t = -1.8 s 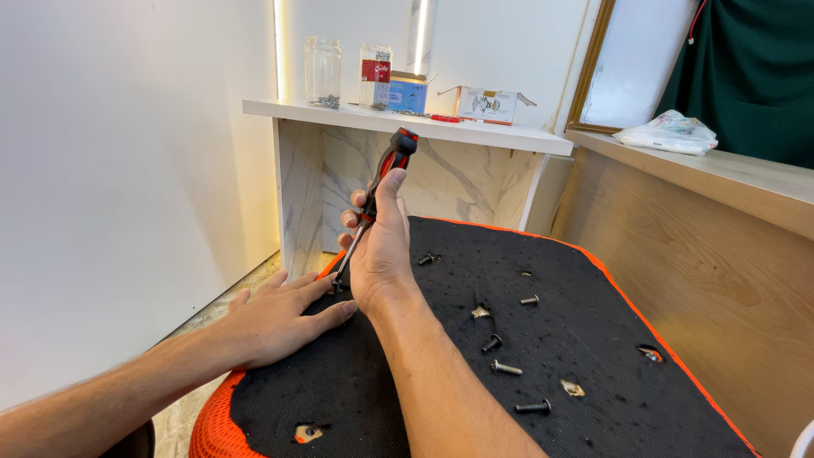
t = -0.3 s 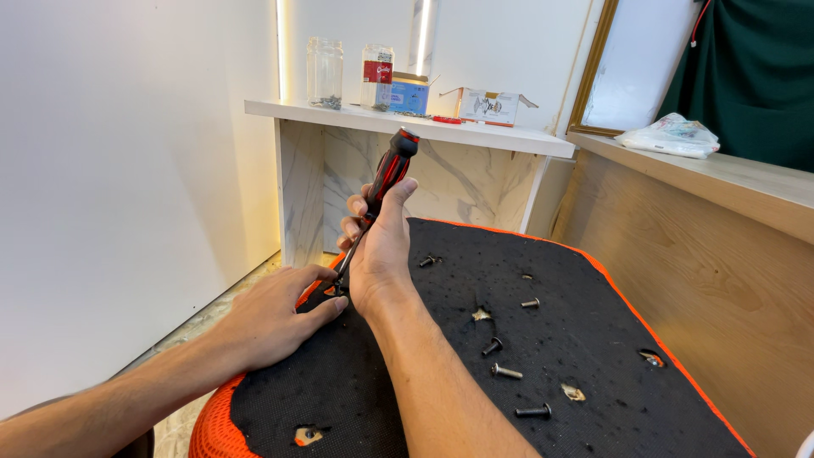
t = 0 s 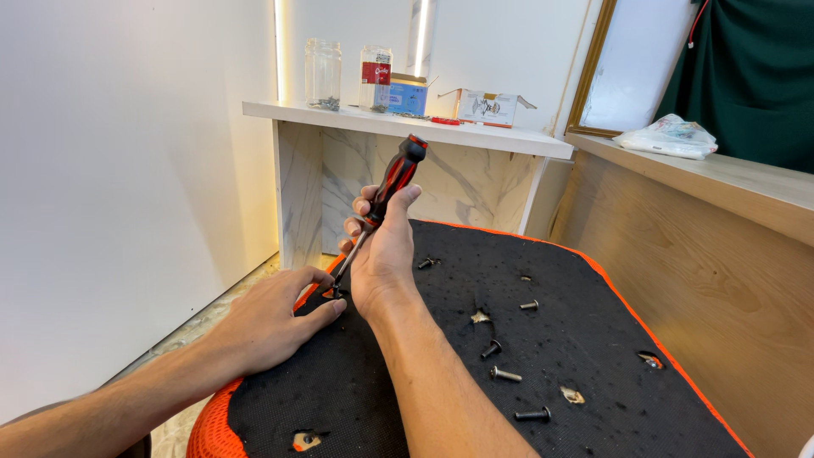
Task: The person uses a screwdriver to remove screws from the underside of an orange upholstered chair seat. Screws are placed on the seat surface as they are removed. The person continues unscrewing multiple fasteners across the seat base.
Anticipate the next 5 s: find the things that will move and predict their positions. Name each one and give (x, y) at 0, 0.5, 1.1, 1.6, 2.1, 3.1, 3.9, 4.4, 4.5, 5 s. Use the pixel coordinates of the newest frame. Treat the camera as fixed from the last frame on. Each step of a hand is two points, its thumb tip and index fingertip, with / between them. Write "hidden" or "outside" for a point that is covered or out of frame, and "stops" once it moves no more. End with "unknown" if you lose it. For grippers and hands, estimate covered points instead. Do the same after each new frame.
right hand: (420, 180)/(368, 193) (418, 179)/(369, 193) (407, 174)/(358, 192) (416, 177)/(362, 188) (411, 180)/(371, 181) (404, 170)/(355, 192) (407, 170)/(356, 191) (415, 178)/(368, 194) (411, 178)/(368, 190) (409, 173)/(359, 190)

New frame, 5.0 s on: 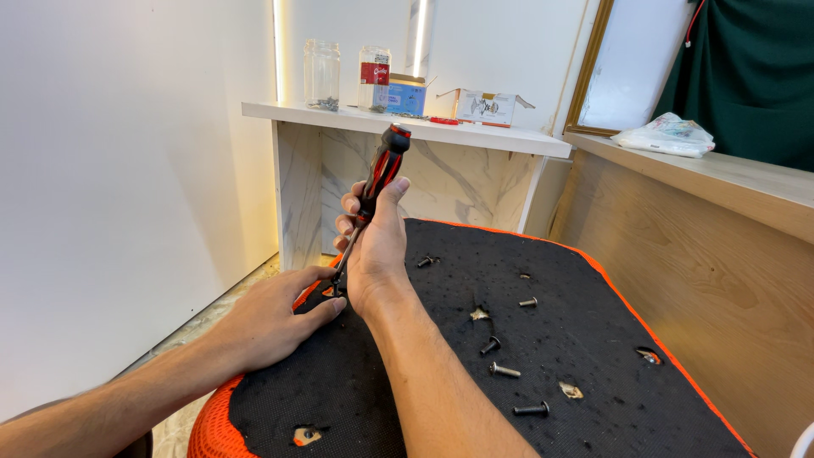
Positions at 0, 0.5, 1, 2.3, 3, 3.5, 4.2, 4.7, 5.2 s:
red and black screwdriver: (369, 200) (365, 200) (370, 200) (392, 215) (378, 206) (375, 201) stops
left hand: (344, 304)/(328, 275) (341, 306)/(329, 274) (340, 305)/(329, 274) (343, 303)/(327, 280) (339, 306)/(323, 287) (342, 306)/(324, 295) (338, 306)/(320, 296) (338, 304)/(328, 294) (331, 297)/(313, 266)
right hand: (409, 171)/(359, 188) (406, 174)/(358, 189) (395, 172)/(364, 195) (435, 195)/(395, 204) (425, 182)/(374, 195) (416, 175)/(374, 195) (412, 175)/(370, 198) (423, 176)/(368, 190) (422, 174)/(371, 193)

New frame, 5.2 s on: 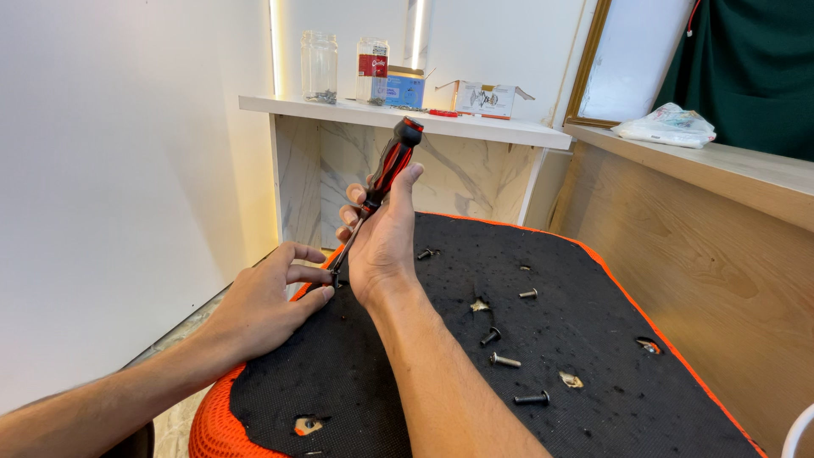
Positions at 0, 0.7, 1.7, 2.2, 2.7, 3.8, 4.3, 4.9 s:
left hand: (331, 290)/(313, 260) (330, 288)/(324, 267) (335, 291)/(326, 266) (334, 292)/(326, 265) (333, 291)/(316, 250) (340, 291)/(330, 275) stops
right hand: (421, 166)/(370, 186) (410, 158)/(359, 175) (414, 165)/(364, 180) (404, 156)/(359, 179) (408, 157)/(357, 177) (398, 160)/(366, 176) (413, 162)/(360, 169) (413, 164)/(375, 176)

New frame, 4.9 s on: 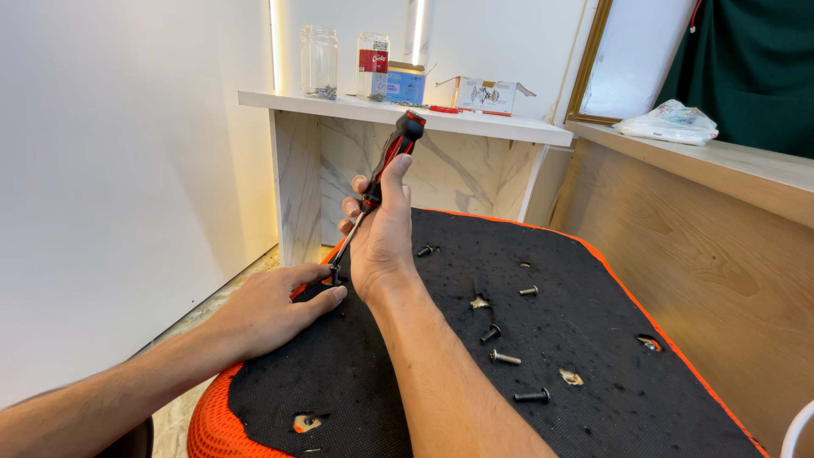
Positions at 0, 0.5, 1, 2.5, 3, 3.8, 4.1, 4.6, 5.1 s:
right hand: (413, 163)/(375, 175) (420, 153)/(364, 168) (420, 158)/(373, 176) (431, 163)/(379, 179) (408, 159)/(363, 168) (408, 153)/(363, 174) (415, 159)/(375, 174) (420, 160)/(372, 170) (424, 156)/(367, 175)

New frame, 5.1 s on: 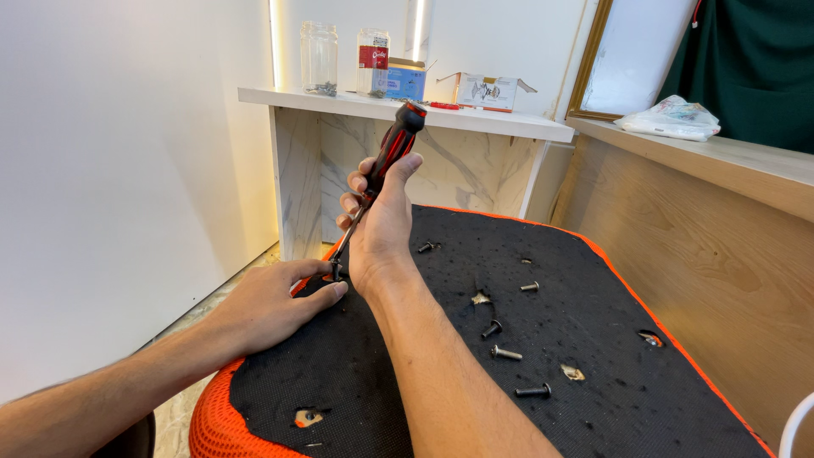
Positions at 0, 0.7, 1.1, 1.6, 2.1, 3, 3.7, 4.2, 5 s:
red and black screwdriver: (376, 181) (378, 184) (379, 184) (378, 181) (379, 181) (375, 180) (375, 179) (377, 182) (356, 175)
left hand: (345, 290)/(333, 276) (339, 288)/(336, 249) (340, 286)/(335, 245) (342, 286)/(337, 243) (338, 261)/(338, 254) (338, 267)/(335, 256) (335, 270)/(333, 259) (336, 269)/(331, 261) (339, 265)/(328, 265)
right hand: (423, 152)/(366, 171) (424, 153)/(379, 159) (424, 156)/(376, 160) (432, 145)/(374, 164) (430, 155)/(374, 164) (422, 150)/(365, 167) (414, 148)/(370, 168) (421, 156)/(360, 171) (393, 148)/(346, 167)

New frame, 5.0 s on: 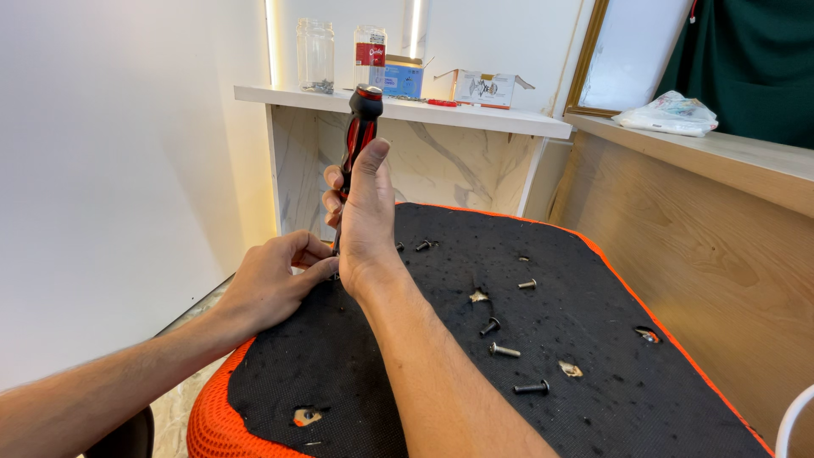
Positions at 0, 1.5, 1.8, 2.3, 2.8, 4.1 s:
red and black screwdriver: (352, 170) (374, 179) (366, 176) (369, 176) (362, 176) (365, 171)
right hand: (389, 143)/(342, 162) (424, 145)/(366, 159) (410, 146)/(355, 161) (415, 144)/(357, 162) (405, 148)/(356, 166) (400, 148)/(359, 162)

